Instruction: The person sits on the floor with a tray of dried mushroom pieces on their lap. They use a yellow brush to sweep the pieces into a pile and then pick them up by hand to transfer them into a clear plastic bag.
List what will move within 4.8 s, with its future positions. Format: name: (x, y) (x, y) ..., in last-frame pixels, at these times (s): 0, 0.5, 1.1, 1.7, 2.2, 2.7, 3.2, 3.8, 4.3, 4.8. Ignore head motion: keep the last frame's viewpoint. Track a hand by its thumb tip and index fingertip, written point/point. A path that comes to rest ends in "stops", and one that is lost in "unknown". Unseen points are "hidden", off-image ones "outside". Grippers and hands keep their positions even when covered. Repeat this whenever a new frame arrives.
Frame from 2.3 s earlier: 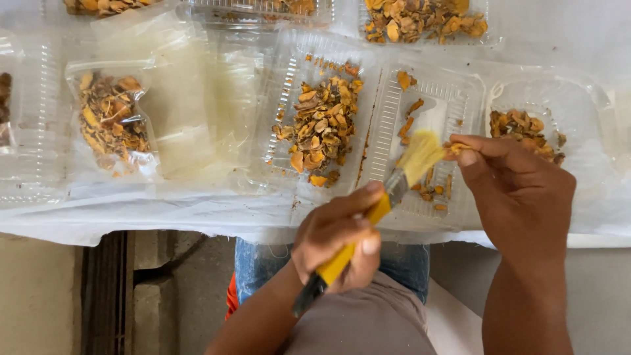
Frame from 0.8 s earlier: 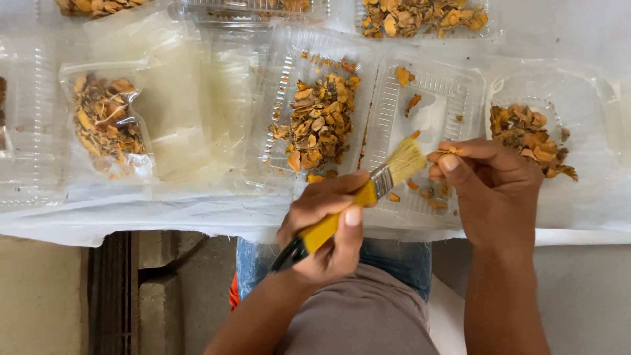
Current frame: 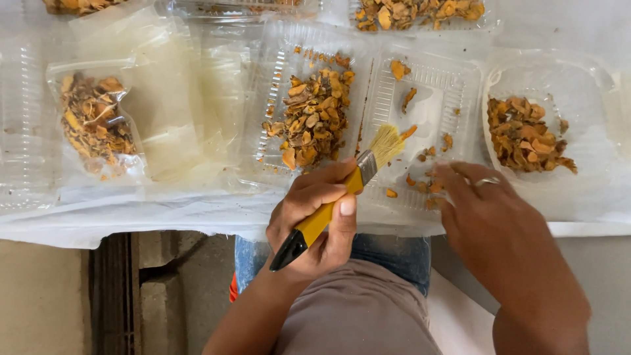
yellow-handled paintbrush: (343, 191) (344, 191) (379, 205) (340, 185) (326, 186) (326, 187) (320, 194) (344, 192) (331, 182) (330, 175)
dried orange slice: hidden hidden (444, 151) (557, 125) hidden hidden hidden hidden hidden hidden
dried orange slice: hidden hidden hidden hidden hidden hidden (408, 155) (497, 164) hidden hidden
left hand: (351, 202)/(341, 190) (350, 201)/(339, 190) (375, 214)/(368, 220) (347, 196)/(336, 187) (329, 194)/(318, 186) (332, 200)/(321, 190) (319, 213)/(310, 201) (346, 209)/(335, 197) (336, 195)/(327, 183) (342, 188)/(331, 177)
right hand: (452, 205)/(441, 164) (438, 191)/(441, 188) (436, 163)/(442, 144) (556, 146)/(563, 116) (398, 197)/(413, 172) (402, 190)/(404, 184) (414, 166)/(427, 163) (505, 158)/(535, 171) (417, 110)/(395, 57) (431, 168)/(412, 140)

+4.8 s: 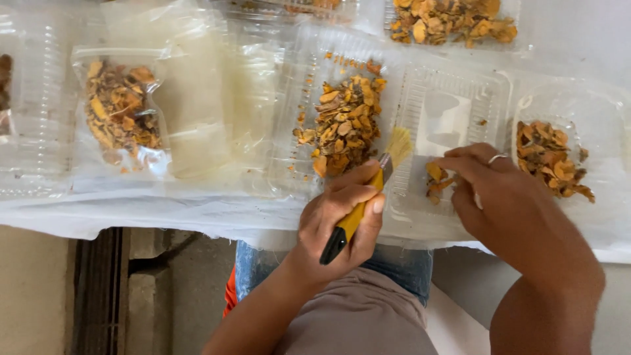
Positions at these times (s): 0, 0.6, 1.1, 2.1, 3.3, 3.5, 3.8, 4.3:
yellow-handled paintbrush: (370, 189) (373, 190) (382, 207) (387, 206) (389, 213) (411, 220) (380, 203) (388, 206)
pinch of dried orange slices: (436, 173) (429, 177) (443, 178) (589, 163) hidden hidden hidden hidden
dried orange slice: hidden hidden hidden (458, 196) (476, 170) (493, 179) hidden hidden
left hand: (381, 203)/(371, 191) (383, 207)/(372, 192) (384, 229)/(377, 210) (395, 229)/(381, 218) (392, 242)/(390, 234) (404, 242)/(404, 241) (386, 225)/(374, 212) (385, 224)/(382, 213)
right hand: (460, 188)/(442, 158) (436, 193)/(430, 170) (447, 185)/(447, 176) (569, 175)/(578, 171) (471, 184)/(476, 170) (485, 187)/(490, 174) (582, 176)/(610, 162) (535, 183)/(544, 174)

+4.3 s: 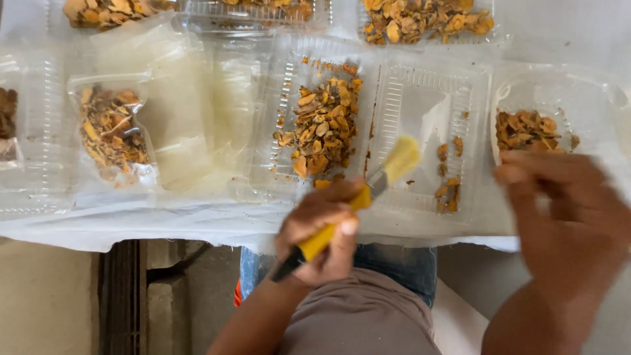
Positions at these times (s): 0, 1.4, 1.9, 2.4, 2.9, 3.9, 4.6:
yellow-handled paintbrush: (352, 203) hidden (434, 240) (424, 232) (408, 206) (381, 190) (385, 194)
dried orange slice: hidden hidden hidden (545, 193) (540, 178) hidden hidden
right hand: (508, 170)/(516, 161) (385, 163)/(374, 178) (517, 187)/(510, 176) (545, 203)/(558, 190) (548, 184)/(560, 177) (462, 177)/(461, 169) (492, 194)/(485, 191)

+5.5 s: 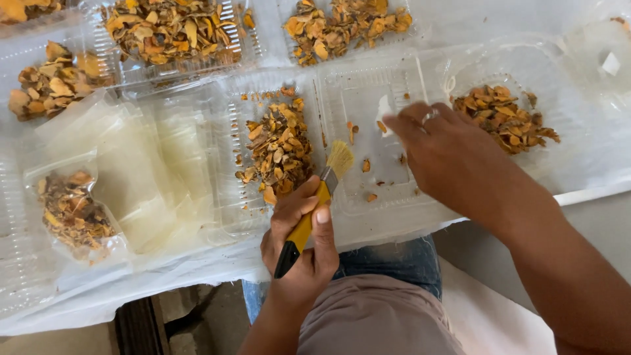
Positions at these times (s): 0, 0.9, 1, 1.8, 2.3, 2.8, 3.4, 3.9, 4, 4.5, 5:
yellow-handled paintbrush: (317, 202) (303, 198) (305, 199) (302, 239) (310, 231) (299, 216) (300, 213) (308, 227) (301, 238) (296, 233) (298, 229)
pinch of dried orange bits: hidden hidden hidden (380, 163) (393, 160) hidden hidden hidden hidden hidden hidden
left hand: (325, 217)/(314, 205) (312, 213)/(301, 201) (313, 213)/(302, 202) (301, 254)/(293, 247) (312, 240)/(306, 232) (306, 229)/(296, 218) (311, 227)/(300, 216) (308, 247)/(301, 240) (306, 250)/(295, 242) (303, 243)/(294, 233) (301, 240)/(290, 231)
right hand: (407, 152)/(385, 121) (370, 191)/(358, 171) (366, 188)/(358, 187) (383, 173)/(381, 164) (403, 160)/(409, 153) (382, 192)/(397, 175) (388, 170)/(385, 169) (373, 175)/(374, 163) (380, 172)/(380, 161) (468, 159)/(453, 149) (388, 182)/(375, 139)

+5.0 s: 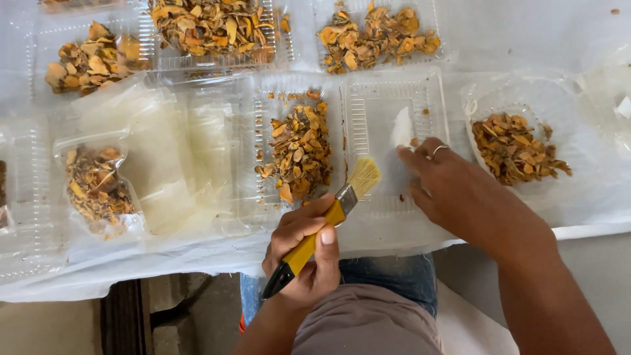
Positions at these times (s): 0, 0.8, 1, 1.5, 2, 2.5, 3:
yellow-handled paintbrush: (327, 221) (324, 212) (324, 211) (331, 226) (305, 221) (236, 271) (329, 262)
pinch of dried crumbs: hidden hidden hidden (410, 172) (528, 144) hidden hidden
left hand: (329, 233)/(320, 222) (329, 223)/(321, 213) (329, 223)/(321, 213) (325, 244)/(318, 236) (306, 234)/(296, 226) (228, 308)/(211, 278) (334, 251)/(355, 215)
right hand: (409, 191)/(400, 148) (419, 189)/(407, 174) (427, 190)/(422, 195) (406, 178)/(401, 171) (532, 139)/(538, 142) unknown

